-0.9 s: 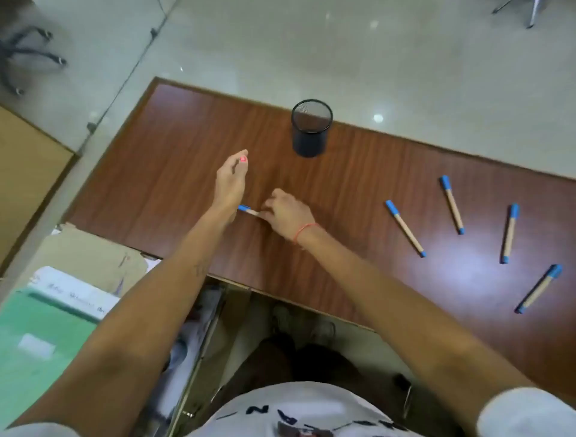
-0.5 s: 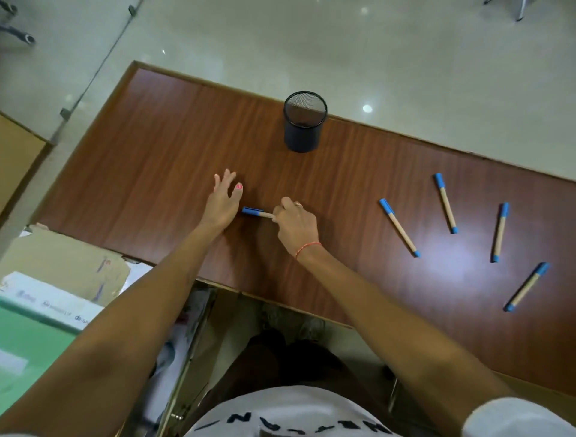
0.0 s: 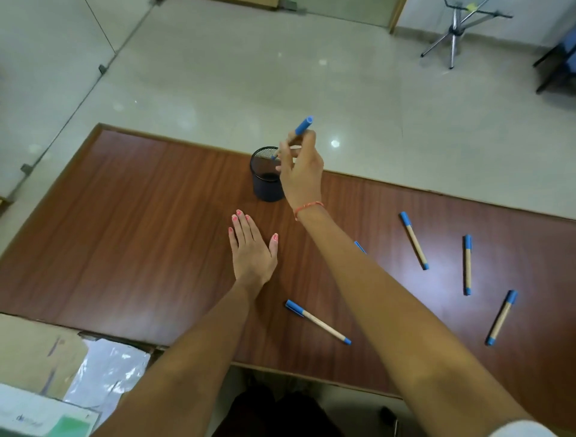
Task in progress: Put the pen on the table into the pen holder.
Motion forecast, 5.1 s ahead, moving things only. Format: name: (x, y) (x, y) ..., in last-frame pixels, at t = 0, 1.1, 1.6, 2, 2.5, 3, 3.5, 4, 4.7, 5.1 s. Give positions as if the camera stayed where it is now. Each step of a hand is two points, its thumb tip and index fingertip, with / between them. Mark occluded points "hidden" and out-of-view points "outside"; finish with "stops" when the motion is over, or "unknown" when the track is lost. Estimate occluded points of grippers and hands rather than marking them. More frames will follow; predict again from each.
tan pen with blue cap: (292, 141) (262, 165) (262, 165) (262, 165) (262, 165) (262, 165) (262, 165) hidden hidden hidden
tan pen with blue cap: (318, 323) (303, 139) (284, 157) (267, 161) (267, 161) (267, 161) (267, 161) hidden hidden hidden
tan pen with blue cap: (361, 248) (361, 248) (361, 248) (361, 248) (370, 266) (307, 135) (276, 156) hidden hidden hidden
tan pen with blue cap: (415, 241) (415, 241) (415, 241) (415, 241) (415, 241) (415, 241) (415, 241) (415, 237) (335, 141) (283, 156)
right hand: (286, 148)/(290, 145) (306, 135)/(321, 121) (278, 154)/(288, 153) (281, 165)/(302, 162) (364, 257)/(369, 257) (313, 132)/(329, 117) (311, 156)/(313, 148) (416, 231)/(427, 228) (329, 142)/(335, 137) (274, 157)/(283, 158)

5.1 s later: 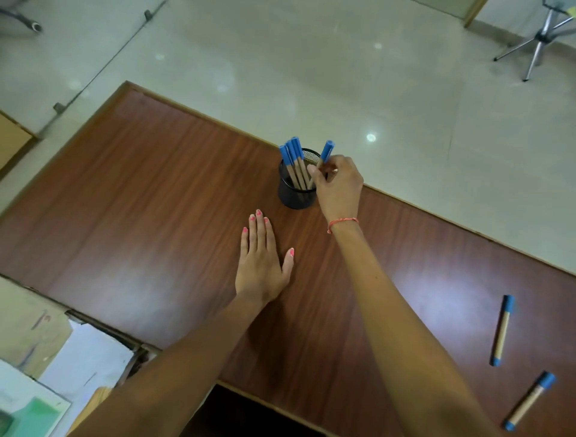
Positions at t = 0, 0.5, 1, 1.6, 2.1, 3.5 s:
tan pen with blue cap: (502, 331) (502, 331) (509, 329) (484, 261) (323, 148) hidden
tan pen with blue cap: (529, 401) (529, 401) (529, 401) (529, 401) (529, 401) (539, 380)
left hand: (289, 247)/(263, 219) (291, 248)/(264, 219) (289, 252)/(261, 223) (290, 250)/(262, 221) (289, 248)/(263, 219) (410, 332)/(413, 305)
right hand: (309, 164)/(320, 166) (347, 174)/(345, 174) (517, 315)/(525, 323) (493, 250)/(503, 247) (325, 135)/(338, 116) (544, 381)/(540, 382)

